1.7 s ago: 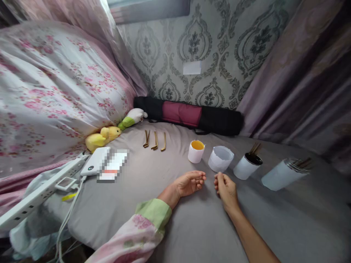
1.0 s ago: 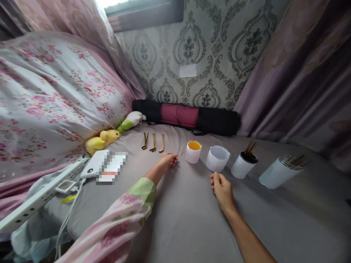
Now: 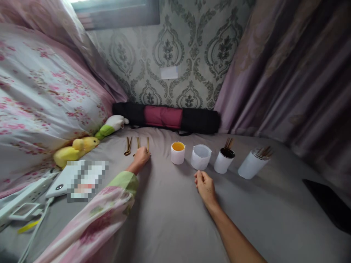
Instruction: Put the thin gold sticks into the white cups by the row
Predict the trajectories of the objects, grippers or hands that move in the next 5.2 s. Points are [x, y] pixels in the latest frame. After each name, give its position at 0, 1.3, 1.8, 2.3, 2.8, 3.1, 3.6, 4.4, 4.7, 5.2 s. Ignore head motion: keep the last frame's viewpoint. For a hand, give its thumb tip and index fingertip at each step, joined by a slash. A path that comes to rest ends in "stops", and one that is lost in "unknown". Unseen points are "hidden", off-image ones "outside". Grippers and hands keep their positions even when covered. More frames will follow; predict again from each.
thin gold stick with bent end: [148, 145] [148, 146] [148, 145] [150, 146] [152, 147] [154, 149] [162, 157] [173, 154] [181, 156] [195, 161]

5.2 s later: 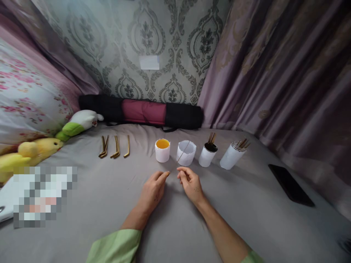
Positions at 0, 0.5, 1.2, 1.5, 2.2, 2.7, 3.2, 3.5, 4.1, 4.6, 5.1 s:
thin gold stick with bent end: [180, 157] [183, 166] [183, 169] [187, 166] [190, 165] [188, 167] [188, 167] [186, 168] [188, 167] [190, 167] [205, 160]
left hand: [164, 181]/[171, 173] [166, 182]/[173, 176] [168, 181]/[172, 179] [169, 179]/[173, 178] [173, 185]/[177, 178] [177, 188]/[180, 182] [178, 189]/[181, 185] [178, 189]/[181, 185] [177, 189]/[179, 184] [176, 187]/[178, 183] [169, 178]/[172, 176]
right hand: [181, 172]/[177, 170] [178, 175]/[176, 170] [181, 171]/[178, 169] [182, 170]/[179, 169] [186, 168]/[182, 169] [186, 169]/[183, 171] [190, 164]/[187, 163] [194, 157]/[191, 157] [201, 149]/[197, 151] [205, 151]/[202, 154] [224, 144]/[221, 148]

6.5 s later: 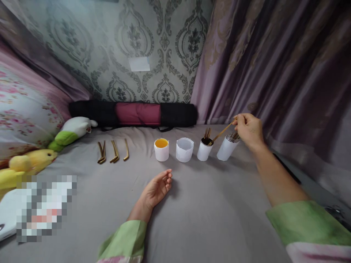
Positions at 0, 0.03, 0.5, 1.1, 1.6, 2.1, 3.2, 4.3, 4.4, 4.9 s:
thin gold stick with bent end: [222, 132] [222, 132] [215, 135] [211, 136] [210, 136] [210, 137] [210, 137] hidden hidden hidden
right hand: [239, 115]/[233, 118] [238, 115]/[232, 118] [225, 119]/[221, 122] [219, 123]/[215, 126] [217, 126]/[213, 130] [215, 129]/[211, 132] [215, 130]/[211, 132] [196, 151]/[194, 157] [192, 154]/[190, 160] [185, 164]/[184, 169]

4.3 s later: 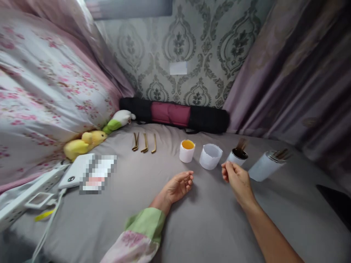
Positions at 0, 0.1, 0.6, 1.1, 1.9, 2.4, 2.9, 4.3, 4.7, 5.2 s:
left hand: [189, 174]/[192, 173] [189, 173]/[191, 172] [187, 172]/[189, 171] [172, 160]/[173, 158] [161, 152]/[159, 152] [155, 152]/[156, 151] stops
right hand: [225, 161]/[221, 167] [220, 163]/[216, 169] [209, 172]/[206, 177] stops

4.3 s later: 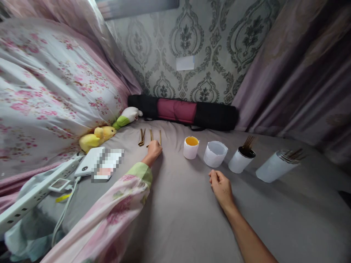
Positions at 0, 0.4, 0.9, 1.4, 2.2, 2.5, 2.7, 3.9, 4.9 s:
thin gold stick with bent end: [161, 139] [161, 139] [160, 139] [161, 139] [161, 137] [161, 137] [162, 138] [168, 146] [174, 152]
left hand: [158, 147]/[160, 146] [159, 147]/[160, 146] [158, 146]/[160, 146] [159, 146]/[160, 146] [160, 144]/[160, 144] [161, 144]/[162, 144] [163, 144]/[164, 145] [174, 154]/[175, 152] [185, 161]/[188, 161]

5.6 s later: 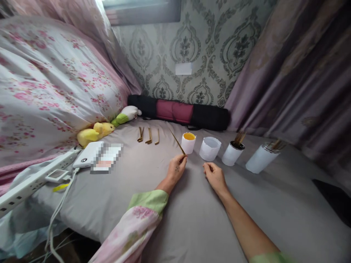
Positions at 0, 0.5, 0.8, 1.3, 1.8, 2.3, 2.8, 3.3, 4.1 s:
thin gold stick with bent end: [179, 144] [192, 141] [201, 144] [207, 157] [210, 159] [211, 155] [210, 155] [211, 155] [228, 148]
left hand: [187, 158]/[189, 157] [191, 162]/[195, 161] [192, 163]/[196, 164] [197, 169]/[201, 170] [199, 170]/[201, 172] [199, 170]/[203, 170] [200, 171]/[203, 167] [199, 172]/[202, 168] [196, 165]/[198, 164]
right hand: [204, 163]/[203, 167] [205, 163]/[203, 166] [206, 162]/[203, 163] [206, 160]/[204, 160] [208, 159]/[205, 161] [207, 156]/[204, 159] [207, 156]/[204, 159] [213, 148]/[210, 152] [249, 131]/[245, 136]

